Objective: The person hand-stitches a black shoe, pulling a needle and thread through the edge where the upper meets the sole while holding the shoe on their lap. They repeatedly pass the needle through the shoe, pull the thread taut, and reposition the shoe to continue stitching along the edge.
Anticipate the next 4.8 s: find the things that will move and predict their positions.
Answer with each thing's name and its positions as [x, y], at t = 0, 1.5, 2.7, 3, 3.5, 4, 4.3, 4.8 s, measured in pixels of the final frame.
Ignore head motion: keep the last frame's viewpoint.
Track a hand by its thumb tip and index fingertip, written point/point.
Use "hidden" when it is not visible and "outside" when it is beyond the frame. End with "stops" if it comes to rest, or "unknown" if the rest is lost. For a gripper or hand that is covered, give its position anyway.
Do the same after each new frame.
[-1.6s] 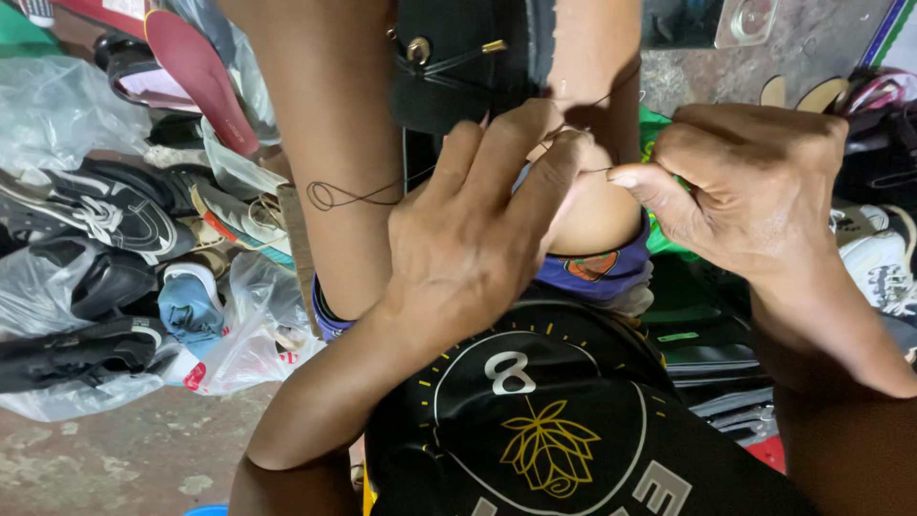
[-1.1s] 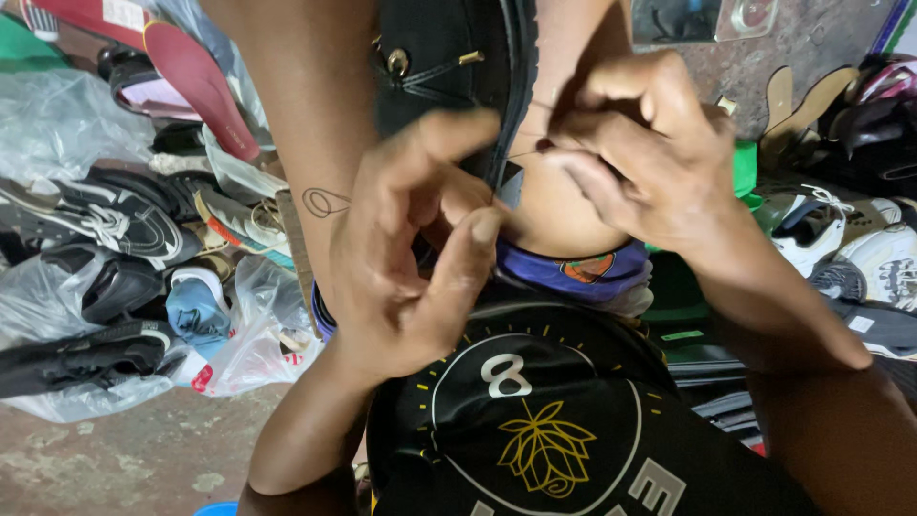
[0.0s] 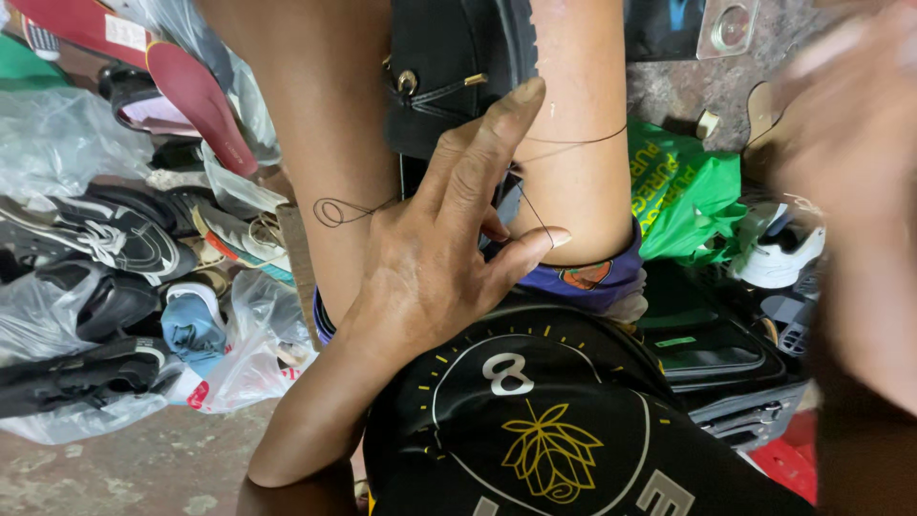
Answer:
black loafer with gold ornament: [458, 86] [463, 99] [449, 59] [454, 55] [467, 87] [466, 89] [466, 89] [453, 75]
brass-handled stitching awl: hidden [600, 199] [503, 168] [535, 160] [538, 159] [541, 159] [537, 152] [520, 141]
black thread: [542, 155] [537, 147] [579, 79] [595, 73] [565, 126] [314, 181] stops
left hand: [558, 238]/[511, 96] [446, 193]/[424, 188] [450, 181]/[428, 189] [458, 192]/[429, 183] [481, 184]/[464, 146] [481, 180]/[469, 138] [485, 182]/[466, 137] [479, 179]/[468, 134]

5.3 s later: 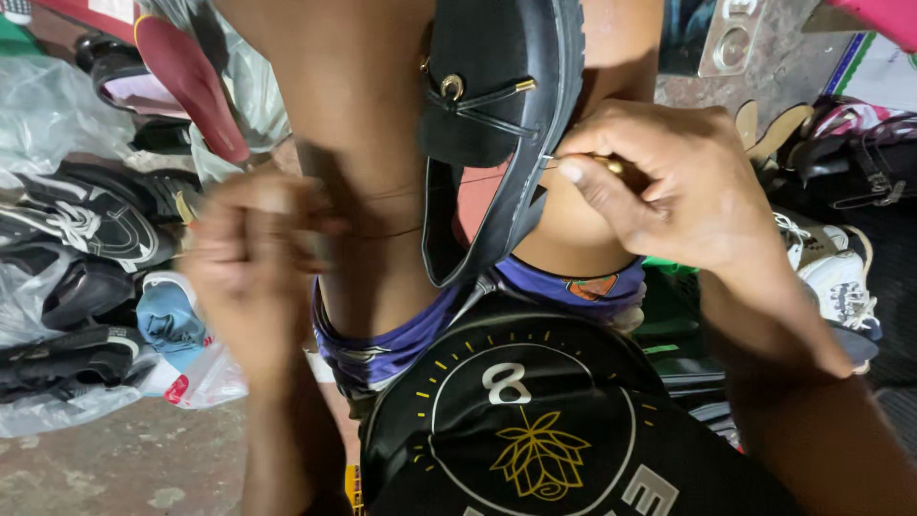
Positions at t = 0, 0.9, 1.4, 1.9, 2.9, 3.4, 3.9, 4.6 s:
brass-handled stitching awl: [599, 163] [612, 170] [560, 167] [605, 164] [557, 165] [555, 166] hidden hidden
black thread: [375, 218] [448, 177] [460, 179] [367, 228] [372, 197] [454, 182] [510, 171] [572, 159]
left hand: [290, 187]/[304, 186] [432, 188]/[447, 199] [472, 183]/[465, 181] [246, 179]/[193, 163] [458, 178]/[450, 188] [481, 177]/[482, 156] [476, 187]/[471, 175] [540, 231]/[539, 199]
right hand: [566, 165]/[563, 156] [568, 169]/[572, 161] [563, 177]/[565, 165] [559, 164]/[565, 148] [557, 170]/[561, 155] [556, 170]/[561, 157] [555, 179]/[581, 158] [633, 176]/[699, 183]

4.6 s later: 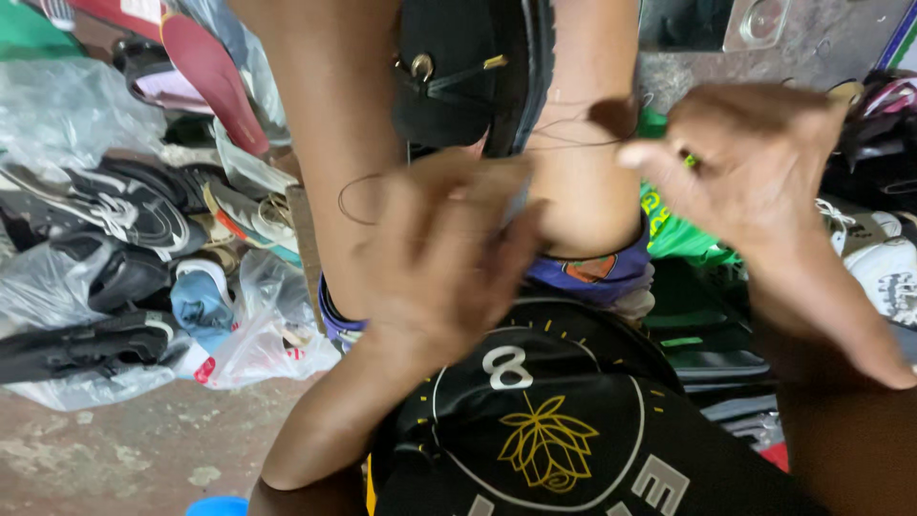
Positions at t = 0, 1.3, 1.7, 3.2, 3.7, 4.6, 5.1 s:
black loafer with gold ornament: [470, 83] [474, 59] [484, 33] [479, 87] stops
brass-handled stitching awl: hidden hidden hidden [565, 160] [638, 166] [593, 157] [601, 160]
black thread: [570, 136] [575, 115] [580, 114] [555, 129] [574, 149] [561, 125] [561, 125]
left hand: [520, 201]/[511, 165] [577, 217]/[538, 74] [597, 197]/[544, 52] [445, 165]/[433, 146] [398, 184]/[393, 174] [379, 173]/[346, 141] [459, 160]/[428, 187]

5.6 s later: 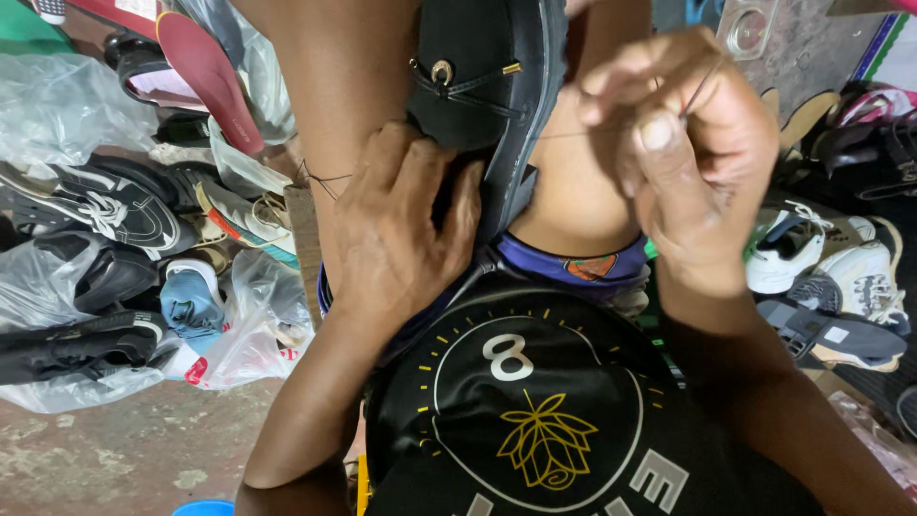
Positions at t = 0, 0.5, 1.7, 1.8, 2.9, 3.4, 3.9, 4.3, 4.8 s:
black loafer with gold ornament: [484, 93] [484, 72] [488, 85] [488, 86] [484, 67] [498, 89] [502, 85] [499, 89] [490, 86]
brass-handled stitching awl: [661, 93] [549, 132] [567, 146] [567, 146] [539, 121] [567, 128] stops
black thread: [580, 133] [614, 49] [328, 161] [328, 161] [328, 161] [359, 208] [353, 136] [351, 134] [342, 160]
left hand: [467, 170]/[454, 156] [478, 171]/[455, 183] [502, 173]/[490, 145] [503, 175]/[491, 149] [506, 163]/[487, 132] [229, 179]/[210, 175] [427, 188]/[401, 166] [392, 154]/[384, 123] [396, 198]/[394, 210]
right hand: [615, 124]/[630, 143] [497, 97]/[530, 125] [575, 155]/[567, 127] [576, 154]/[565, 129] [561, 127]/[559, 128] [585, 134]/[574, 119] [586, 127]/[578, 123] [585, 118]/[578, 121] [586, 128]/[568, 120]

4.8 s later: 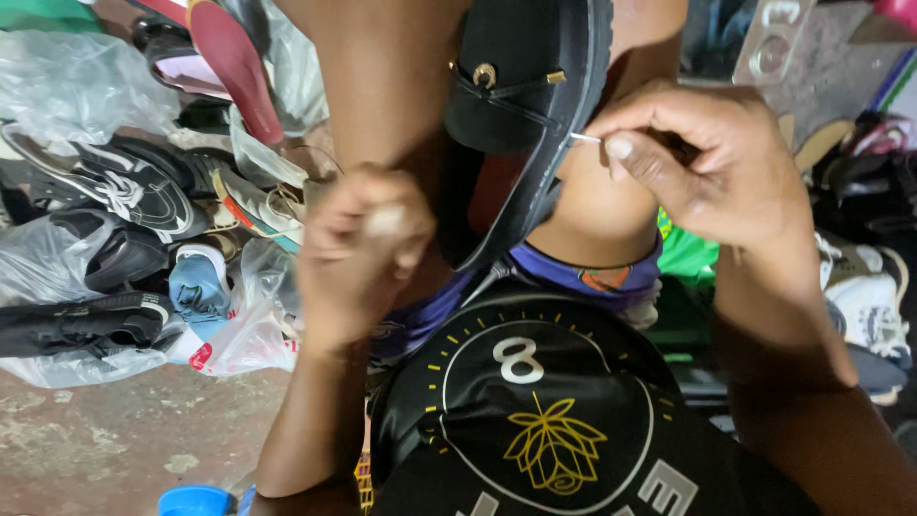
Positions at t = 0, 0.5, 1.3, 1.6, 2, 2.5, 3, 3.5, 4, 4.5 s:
black loafer with gold ornament: [524, 97] [529, 97] [528, 108] [530, 102] [526, 104] [529, 83] [529, 83] [519, 84] [518, 82] [529, 73]
brass-handled stitching awl: [593, 139] [598, 139] [583, 149] [586, 145] [590, 139] [640, 168] hidden hidden hidden [603, 189]
black thread: [375, 161] [364, 185] [361, 185] [361, 181] [591, 139] [606, 147] [605, 148] [581, 180] [596, 161] [591, 185]
left hand: [423, 200]/[420, 212] [494, 154]/[492, 164] [502, 159]/[493, 155] [512, 157]/[504, 146] [507, 159]/[506, 151] [586, 204]/[593, 169] [587, 181]/[598, 156] [587, 214]/[638, 92] [609, 215]/[611, 85] [568, 206]/[585, 134]
right hand: [615, 144]/[598, 136] [608, 146]/[601, 127] [602, 155]/[622, 147] [581, 151]/[615, 139] [591, 149]/[645, 146] [642, 172]/[712, 183] [598, 167]/[625, 137] [612, 197]/[619, 183] [886, 62]/[900, 39] [649, 171]/[651, 134]

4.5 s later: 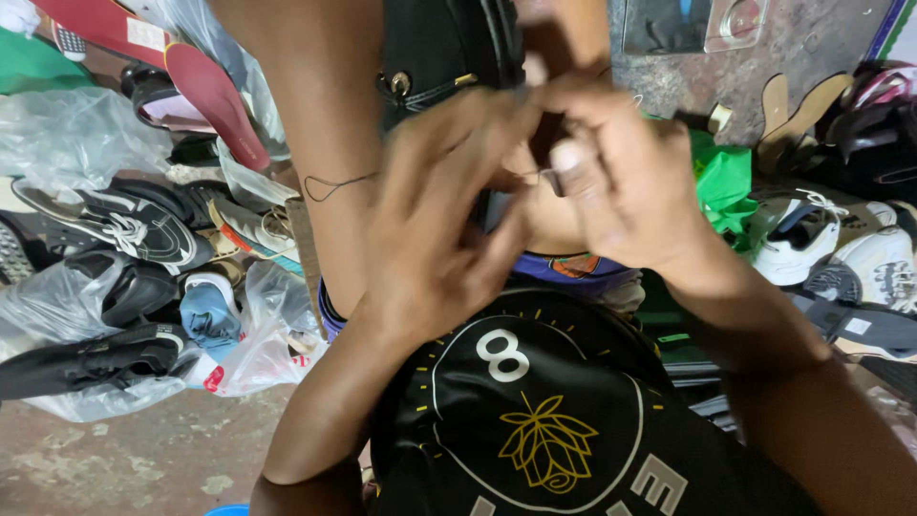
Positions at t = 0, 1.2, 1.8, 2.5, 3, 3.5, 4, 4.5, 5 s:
black loafer with gold ornament: [450, 72] [462, 92] [459, 97] [460, 85] stops
brass-handled stitching awl: [549, 175] [553, 151] [589, 152] [513, 142] [627, 92] [542, 133] [535, 135] [517, 112] [512, 119]
black thread: [527, 172] [341, 189] [552, 149] [591, 58] [323, 191] stops
left hand: [508, 195]/[492, 124] [427, 165]/[405, 158] [424, 180]/[410, 203] [452, 179]/[433, 186] [489, 188]/[445, 157] [486, 171]/[470, 143] [483, 171]/[467, 142] [480, 172]/[462, 167] [448, 189]/[443, 177]
right hand: [589, 152]/[586, 114] [475, 192]/[519, 59] [530, 160]/[553, 138] [450, 100]/[483, 119] [666, 16]/[618, 50] [566, 147]/[546, 116] [549, 142]/[529, 119] [547, 124]/[525, 107] [530, 127]/[534, 117]

